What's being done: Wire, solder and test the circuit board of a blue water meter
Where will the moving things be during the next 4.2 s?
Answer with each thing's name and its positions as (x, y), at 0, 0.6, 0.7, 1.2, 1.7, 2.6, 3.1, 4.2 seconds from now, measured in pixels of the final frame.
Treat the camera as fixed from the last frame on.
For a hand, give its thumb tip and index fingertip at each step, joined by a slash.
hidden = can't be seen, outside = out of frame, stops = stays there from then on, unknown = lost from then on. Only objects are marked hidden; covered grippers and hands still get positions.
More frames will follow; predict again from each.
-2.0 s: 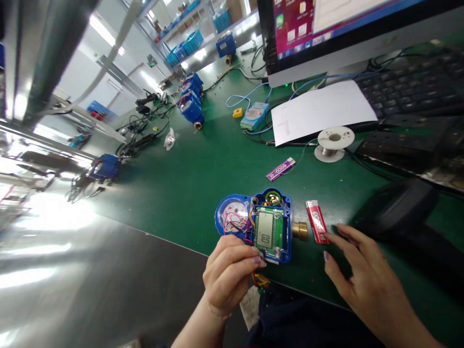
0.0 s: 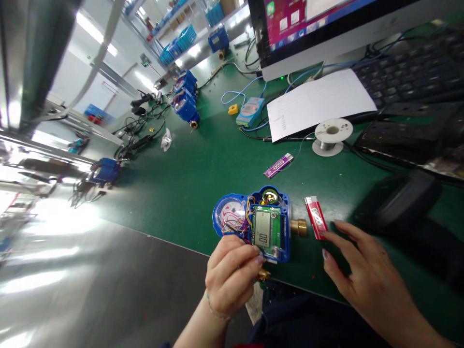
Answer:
left hand: (255, 265)/(263, 264) (255, 264)/(261, 268) (257, 266)/(260, 268) (262, 260)/(260, 269) (254, 254)/(259, 266) (251, 253)/(256, 266) stops

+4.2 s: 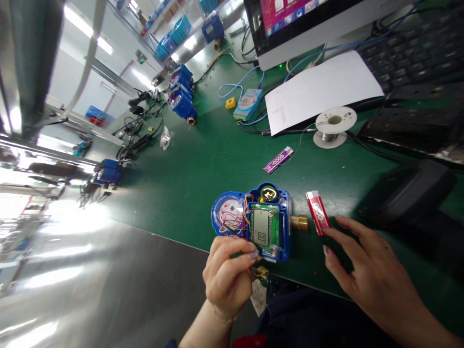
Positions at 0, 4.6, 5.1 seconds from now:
right hand: (328, 248)/(324, 230) outside unknown

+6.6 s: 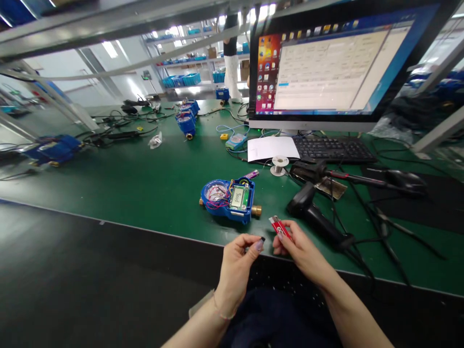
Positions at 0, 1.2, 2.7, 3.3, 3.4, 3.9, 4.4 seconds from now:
red lighter: (281, 230) (299, 270) (293, 271) stops
test cable with connector and coloured wires: (261, 244) (289, 262) (282, 268) stops
left hand: (264, 242)/(261, 242) (293, 252)/(283, 261) (289, 251)/(282, 262) stops
right hand: (278, 233)/(275, 229) (302, 242)/(301, 282) (292, 244)/(298, 283) (293, 243)/(297, 286) (293, 243)/(297, 286) (289, 247)/(298, 286) (287, 251)/(297, 285)

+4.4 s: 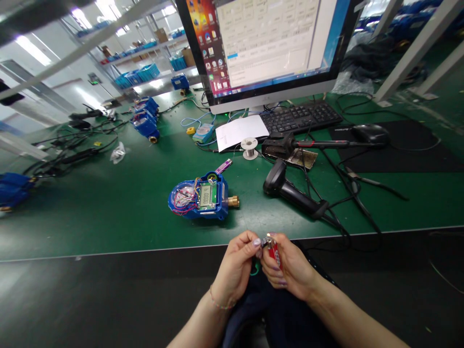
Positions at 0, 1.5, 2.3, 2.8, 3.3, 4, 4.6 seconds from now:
red lighter: (274, 252) hidden (255, 196) stops
test cable with connector and coloured wires: (257, 259) (196, 238) (200, 218) stops
left hand: (261, 239)/(257, 252) (190, 218)/(186, 216) (198, 215)/(202, 210) (198, 215)/(202, 211) (197, 213)/(201, 211) (199, 210)/(204, 209) (200, 209)/(200, 211)

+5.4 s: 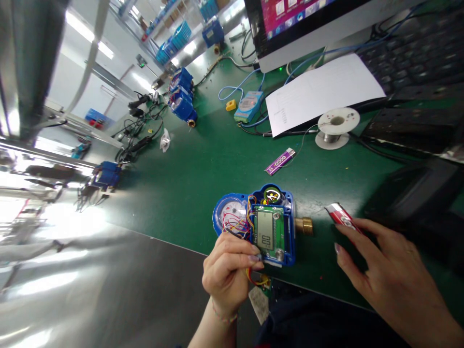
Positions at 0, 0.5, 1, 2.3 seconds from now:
left hand: (258, 254)/(258, 266) (260, 252)/(262, 263) (264, 254)/(261, 264) (261, 264)/(265, 266)

